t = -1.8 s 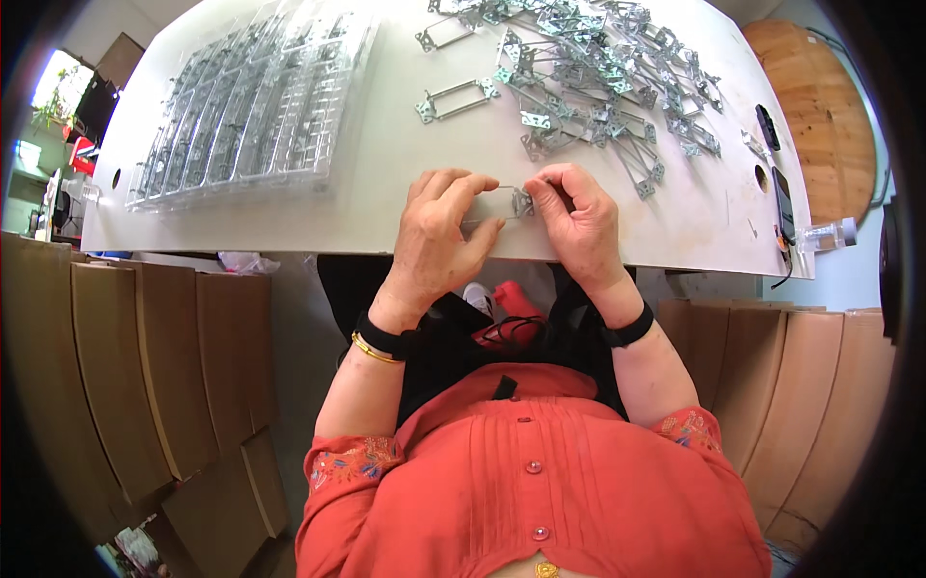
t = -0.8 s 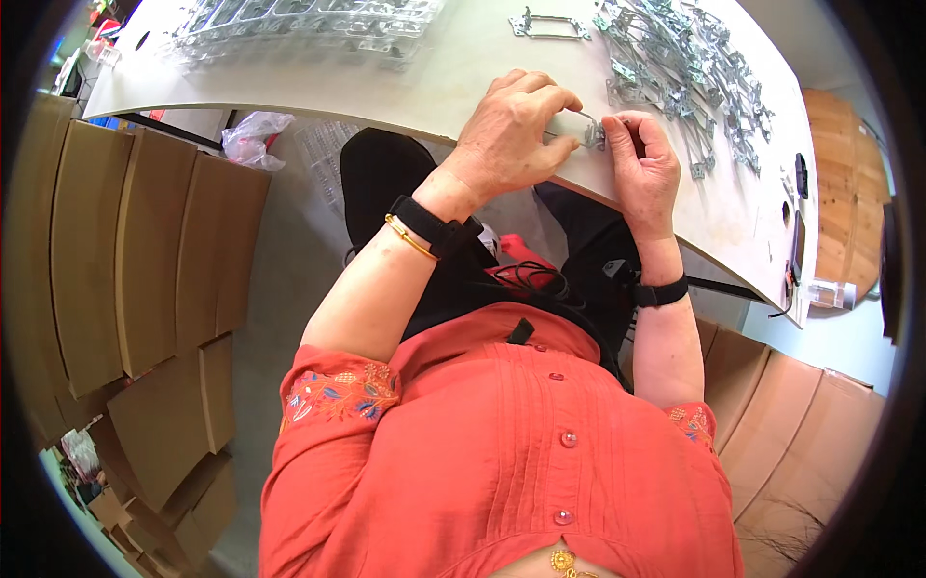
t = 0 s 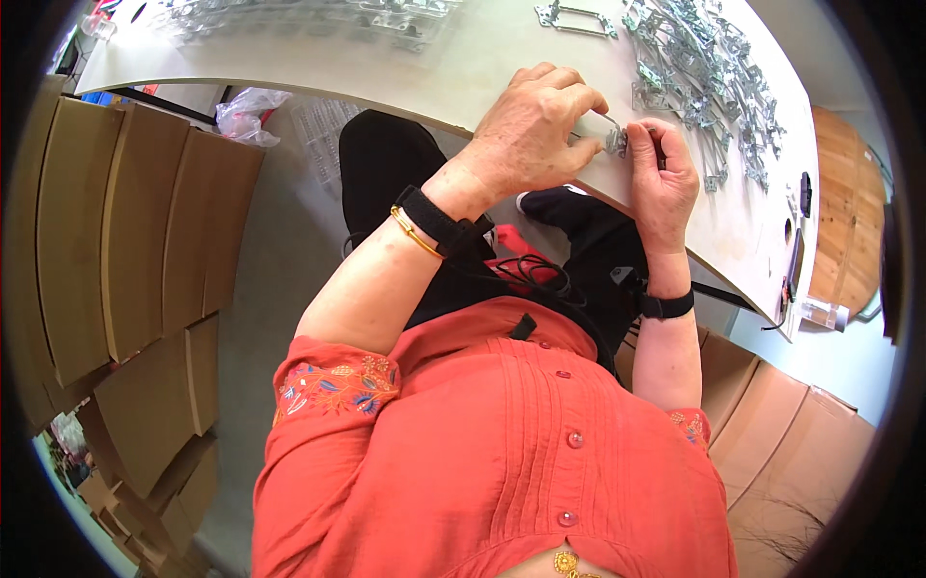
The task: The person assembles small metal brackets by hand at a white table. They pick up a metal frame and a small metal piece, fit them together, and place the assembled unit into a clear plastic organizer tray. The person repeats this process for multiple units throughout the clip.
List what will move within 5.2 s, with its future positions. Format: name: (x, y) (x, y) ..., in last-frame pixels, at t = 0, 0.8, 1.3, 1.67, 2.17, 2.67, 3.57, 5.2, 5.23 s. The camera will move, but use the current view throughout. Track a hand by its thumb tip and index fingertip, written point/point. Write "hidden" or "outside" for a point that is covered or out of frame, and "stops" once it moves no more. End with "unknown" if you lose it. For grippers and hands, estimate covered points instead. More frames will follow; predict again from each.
silver metal wire bracket with end plates: (592, 129) (584, 129) (584, 130) (585, 129) (586, 130) (586, 129) (586, 130) (570, 124) (571, 123)
left hand: (590, 140)/(600, 110) (583, 146)/(591, 111) (581, 143)/(592, 110) (585, 143)/(594, 110) (586, 144)/(594, 109) (587, 143)/(595, 108) (586, 142)/(595, 109) (555, 137)/(570, 103) (555, 137)/(570, 103)
right hand: (630, 125)/(634, 128) (635, 148)/(635, 146) (626, 150)/(630, 149) (625, 149)/(631, 151) (624, 147)/(632, 152) (626, 145)/(633, 152) (627, 145)/(633, 151) (604, 144)/(614, 144) (604, 143)/(614, 143)

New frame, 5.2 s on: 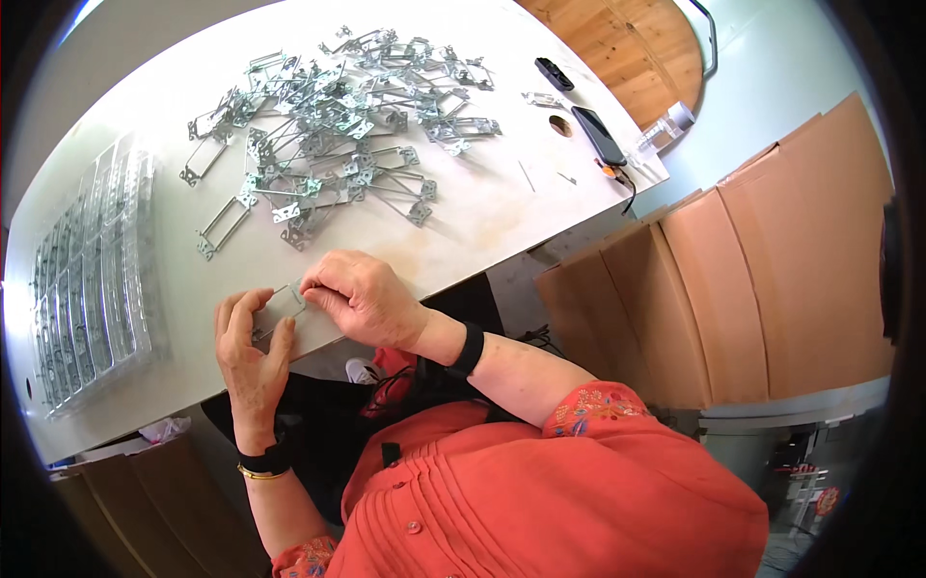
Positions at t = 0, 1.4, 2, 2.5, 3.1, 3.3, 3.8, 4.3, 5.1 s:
silver metal wire bracket with end plates: (278, 309) (272, 287) (266, 298) (284, 306) (289, 300) (292, 300) (298, 300) (302, 303) (293, 318)
left hand: (283, 324)/(267, 294) (269, 309)/(232, 271) (252, 295)/(249, 282) (270, 316)/(268, 293) (304, 319)/(270, 290) (303, 316)/(268, 288) (309, 315)/(274, 282) (313, 322)/(275, 291) (304, 331)/(278, 298)
right hand: (308, 298)/(314, 289) (312, 311)/(319, 300) (311, 302)/(311, 291) (319, 280)/(317, 271) (329, 286)/(318, 277) (333, 287)/(318, 278) (344, 278)/(335, 274) (348, 275)/(340, 270) (328, 283)/(328, 274)

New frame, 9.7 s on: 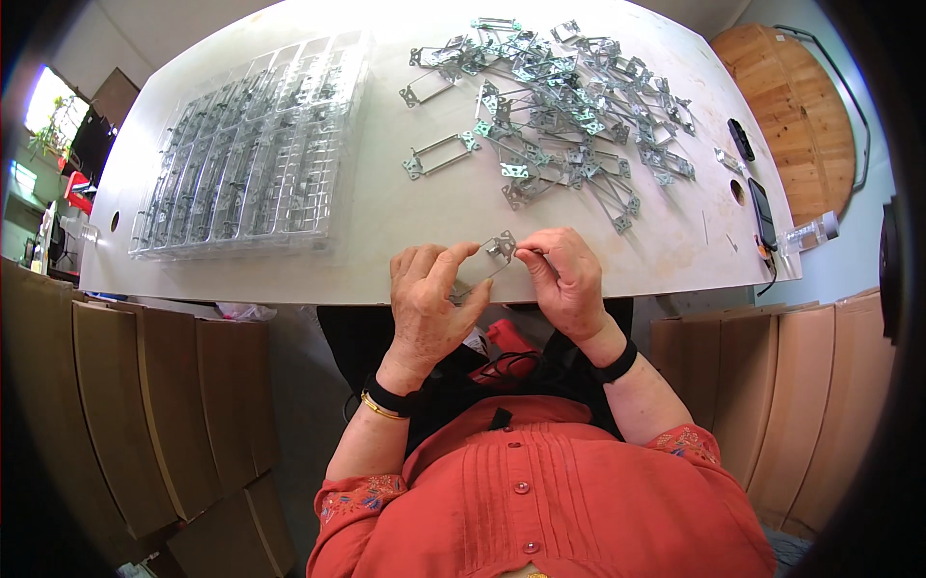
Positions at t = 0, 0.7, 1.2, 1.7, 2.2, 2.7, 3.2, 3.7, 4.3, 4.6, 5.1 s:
silver metal wire bracket with end plates: (480, 267) (481, 268) (489, 278) (490, 279) (486, 282) (488, 279) (488, 279) (488, 279) (487, 278) (491, 278) (499, 274)

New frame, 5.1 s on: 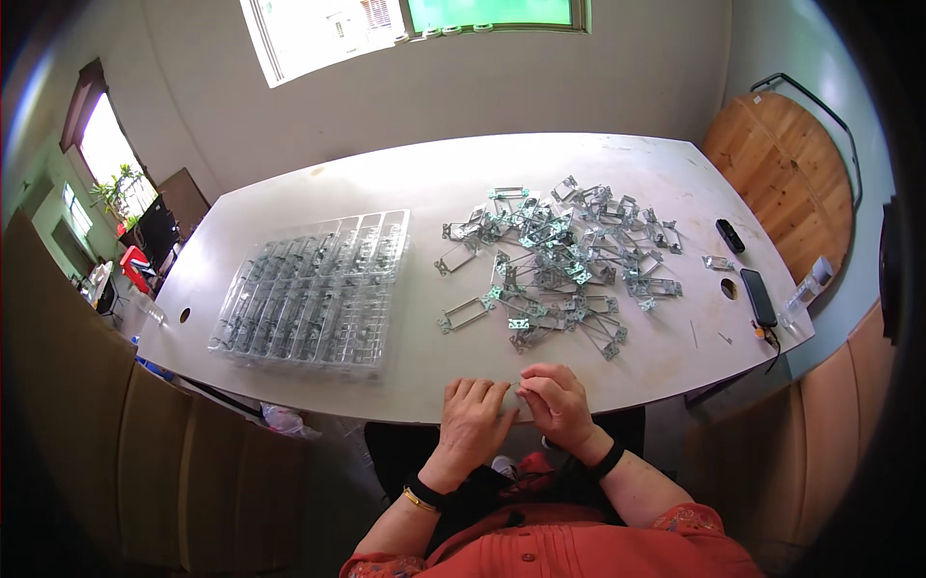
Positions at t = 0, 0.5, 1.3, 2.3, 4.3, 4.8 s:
silver metal wire bracket with end plates: (509, 402) (503, 372) (462, 368) (469, 388) hidden hidden
left hand: (514, 410)/(508, 386) (510, 380)/(498, 351) (475, 383)/(451, 355) (450, 394)/(441, 392) (322, 272)/(315, 270) (398, 250)/(395, 255)
right hand: (520, 390)/(525, 384) (542, 368)/(548, 366) (538, 369)/(544, 368) (535, 371)/(541, 368) (528, 381)/(534, 377) (529, 379)/(534, 376)

